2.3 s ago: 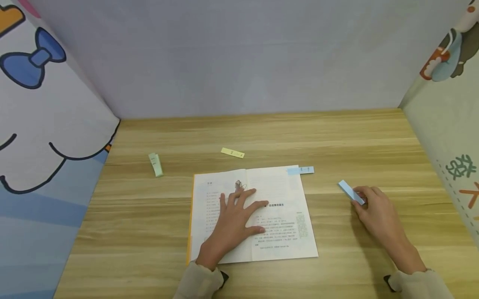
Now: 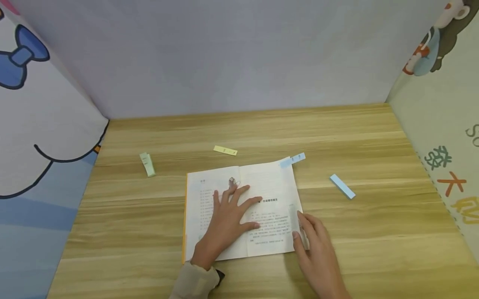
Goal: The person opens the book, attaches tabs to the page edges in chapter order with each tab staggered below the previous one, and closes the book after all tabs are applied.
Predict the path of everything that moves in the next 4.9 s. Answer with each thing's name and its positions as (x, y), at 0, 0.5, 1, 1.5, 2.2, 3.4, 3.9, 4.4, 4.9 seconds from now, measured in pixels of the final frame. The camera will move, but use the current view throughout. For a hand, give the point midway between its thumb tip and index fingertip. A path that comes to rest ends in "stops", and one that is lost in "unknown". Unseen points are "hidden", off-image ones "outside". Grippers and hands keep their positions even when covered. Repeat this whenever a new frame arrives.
left hand: (256, 208) (249, 202) (250, 186) (250, 187) (218, 192) (194, 199) (199, 203) (224, 207) (226, 209)
right hand: (289, 218) (275, 221) (264, 227) (252, 231) (260, 232) (241, 246) (241, 245) (242, 246) (251, 238)

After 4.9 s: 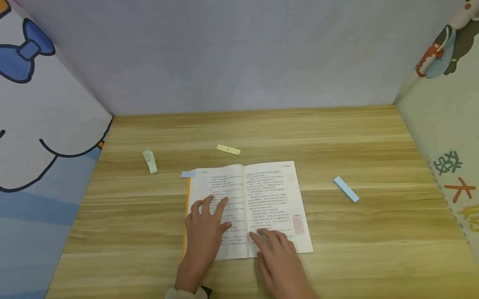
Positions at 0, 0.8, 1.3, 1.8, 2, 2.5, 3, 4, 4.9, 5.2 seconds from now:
right hand: (251, 238) (294, 220) stops

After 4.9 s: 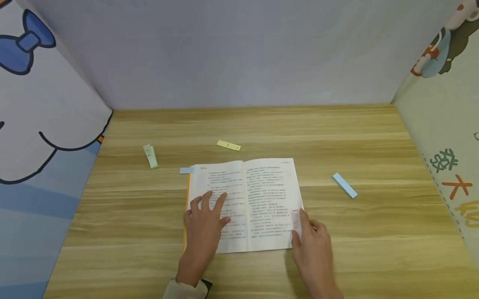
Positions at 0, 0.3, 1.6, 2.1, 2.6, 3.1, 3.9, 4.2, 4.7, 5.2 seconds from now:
right hand: (292, 217) (293, 216) (296, 208) (293, 207) (281, 212) (268, 217) (251, 228) (247, 230) (241, 232) (235, 231)

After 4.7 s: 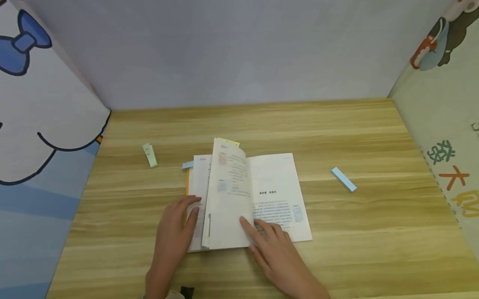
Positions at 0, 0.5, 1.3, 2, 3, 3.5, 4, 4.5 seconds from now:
left hand: (199, 201) (196, 196) (221, 200) (233, 207) (230, 212) stops
right hand: (242, 228) (236, 228) (232, 229) (274, 212) (293, 209) (295, 207) (296, 200) (301, 195)

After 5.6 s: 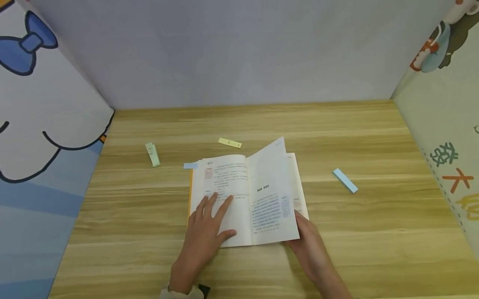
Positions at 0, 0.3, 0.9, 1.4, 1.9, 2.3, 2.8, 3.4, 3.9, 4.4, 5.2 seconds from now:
right hand: (278, 204) (274, 208) (252, 220) (243, 225) (241, 225) (239, 225) (236, 226) (241, 224) (264, 215) (284, 210) (293, 209)

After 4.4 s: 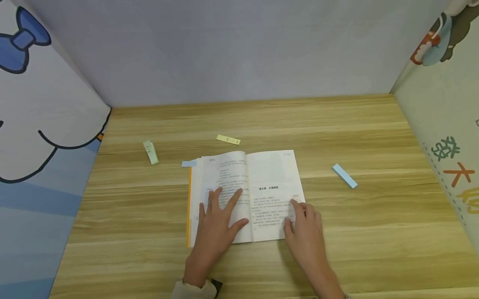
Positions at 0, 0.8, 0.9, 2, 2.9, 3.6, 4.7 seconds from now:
right hand: (284, 207) (293, 206) (293, 205) (293, 200) (291, 200) (295, 196) (279, 200)

